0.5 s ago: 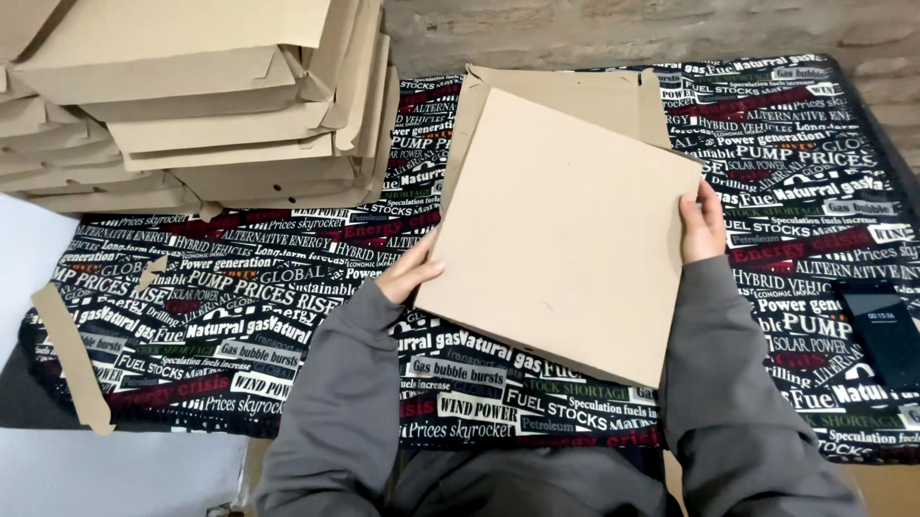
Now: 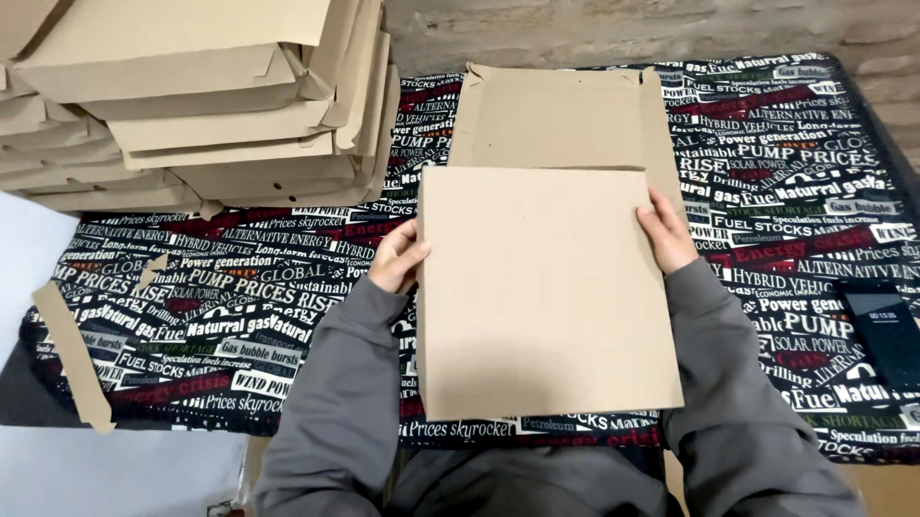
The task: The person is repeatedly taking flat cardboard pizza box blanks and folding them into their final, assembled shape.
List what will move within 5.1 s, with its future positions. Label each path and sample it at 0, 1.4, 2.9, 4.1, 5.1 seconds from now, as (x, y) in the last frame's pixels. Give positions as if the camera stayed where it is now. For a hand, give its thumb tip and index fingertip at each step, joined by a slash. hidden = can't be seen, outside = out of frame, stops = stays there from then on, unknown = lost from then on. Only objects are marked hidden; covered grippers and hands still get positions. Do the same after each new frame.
folded brown cardboard pizza box: (543, 287) (524, 311) (532, 335) (553, 188) (544, 176)
left hand: (431, 242)/(436, 230) (403, 218)/(408, 201) (422, 224)/(434, 207) (451, 246)/(437, 208) (433, 256)/(419, 197)
right hand: (645, 207)/(650, 186) (605, 226)/(609, 203) (623, 215)/(616, 213) (658, 210)/(656, 181) (638, 220)/(644, 196)

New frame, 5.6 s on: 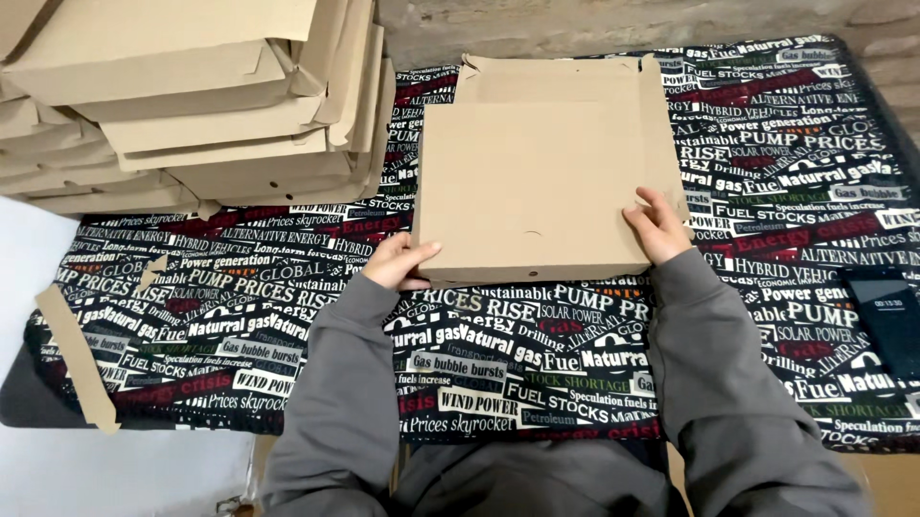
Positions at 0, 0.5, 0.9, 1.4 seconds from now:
left hand: (439, 241)/(433, 245) (441, 278)/(436, 261) (431, 245)/(423, 219) (414, 227)/(404, 188)

